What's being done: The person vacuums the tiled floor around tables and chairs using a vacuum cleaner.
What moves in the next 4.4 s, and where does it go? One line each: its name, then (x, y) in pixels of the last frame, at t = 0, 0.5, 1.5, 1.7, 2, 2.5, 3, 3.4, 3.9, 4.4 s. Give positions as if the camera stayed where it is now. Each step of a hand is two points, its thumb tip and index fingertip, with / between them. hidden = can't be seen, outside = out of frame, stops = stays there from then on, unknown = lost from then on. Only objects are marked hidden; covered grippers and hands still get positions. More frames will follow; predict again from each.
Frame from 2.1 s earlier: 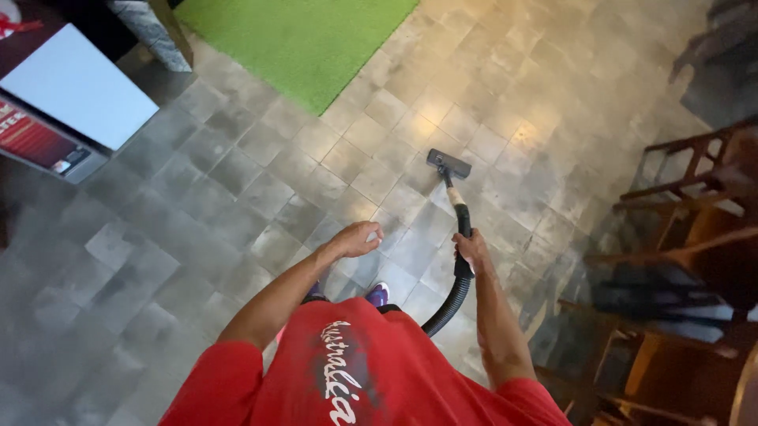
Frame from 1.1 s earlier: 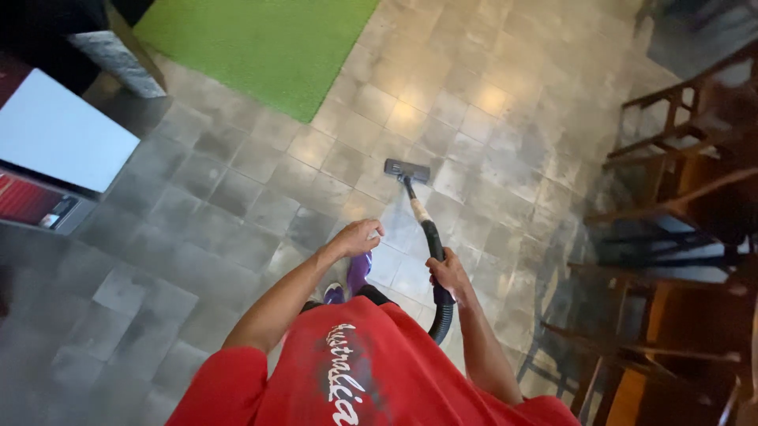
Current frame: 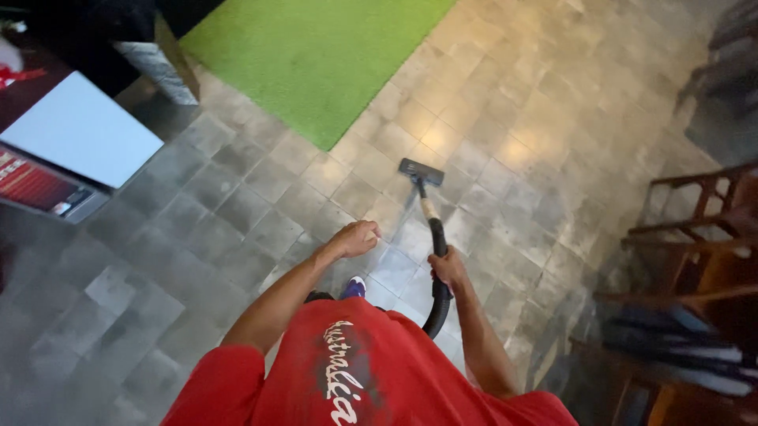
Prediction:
vacuum cleaner wand with floor head and black hose: (431, 214) (418, 204) (351, 165) (343, 159) (349, 137) (367, 124) (352, 110) (332, 128) (330, 147) (320, 139)
left hand: (375, 241)/(376, 235) (375, 234)/(375, 228) (304, 180)/(307, 175) (303, 174)/(307, 170) (294, 160)/(298, 157) (285, 144)/(289, 141) (283, 139)/(288, 136) (282, 148)/(288, 147) (274, 158)/(280, 157) (257, 154)/(264, 154)
right hand: (430, 257)/(436, 255) (425, 248)/(431, 244) (348, 208)/(357, 207) (341, 202)/(349, 201) (343, 174)/(350, 174) (356, 156)/(364, 158) (342, 137)/(349, 141) (318, 164)/(321, 173) (318, 181)/(320, 189) (306, 170)/(309, 176)

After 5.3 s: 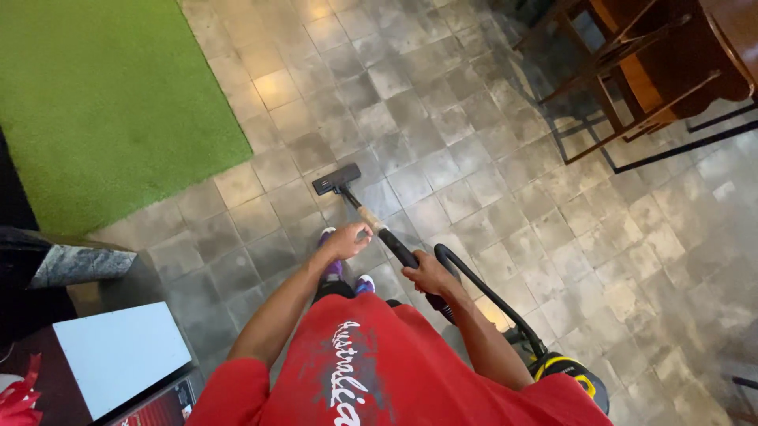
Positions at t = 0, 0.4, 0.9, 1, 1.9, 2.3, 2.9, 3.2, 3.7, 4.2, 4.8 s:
vacuum cleaner wand with floor head and black hose: (377, 225) (380, 188) (378, 141) (380, 136) (374, 102) (376, 57) (379, 43) (379, 30) outside outside outside
left hand: (369, 239)/(368, 234) (374, 218)/(374, 213) (379, 181)/(379, 179) (379, 172)/(378, 169) (377, 131)/(377, 127) (379, 93)/(379, 92) (374, 62)/(374, 60) (373, 50)/(374, 49) (385, 19)/(386, 20) outside (394, 5)/(395, 4)
right hand: (403, 270)/(409, 267) (399, 227)/(404, 225) (394, 175)/(400, 174) (400, 171)/(405, 169) (395, 143)/(400, 141) (393, 87)/(398, 90) (403, 67)/(409, 70) (401, 58)/(407, 62) (405, 19)/(409, 22) outside/(413, 3) (428, 25)/(432, 29)

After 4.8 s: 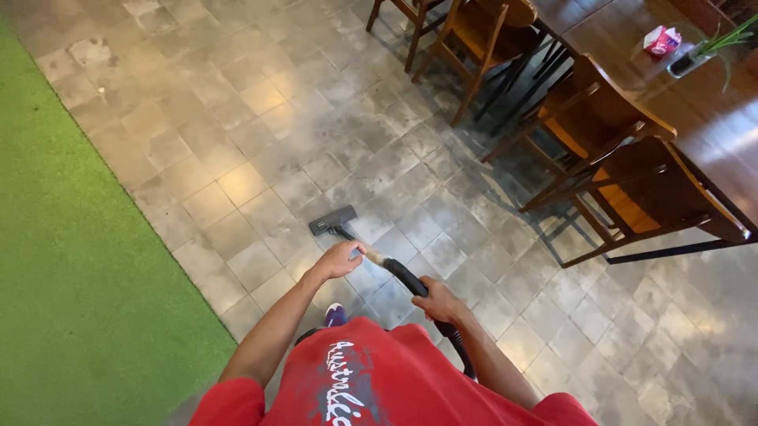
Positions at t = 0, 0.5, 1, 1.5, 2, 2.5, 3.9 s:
vacuum cleaner wand with floor head and black hose: (378, 259) (331, 205) (333, 197) (374, 232) (355, 199) (354, 154) (403, 141)
left hand: (362, 258)/(362, 252) (321, 249)/(322, 243) (319, 242)/(320, 238) (363, 242)/(363, 237) (351, 232)/(352, 226) (364, 206)/(363, 202) (407, 178)/(406, 175)
right hand: (413, 299)/(416, 291) (353, 242)/(358, 234) (359, 230)/(364, 222) (406, 275)/(411, 264) (381, 233)/(385, 224) (375, 178)/(378, 174) (426, 171)/(428, 163)

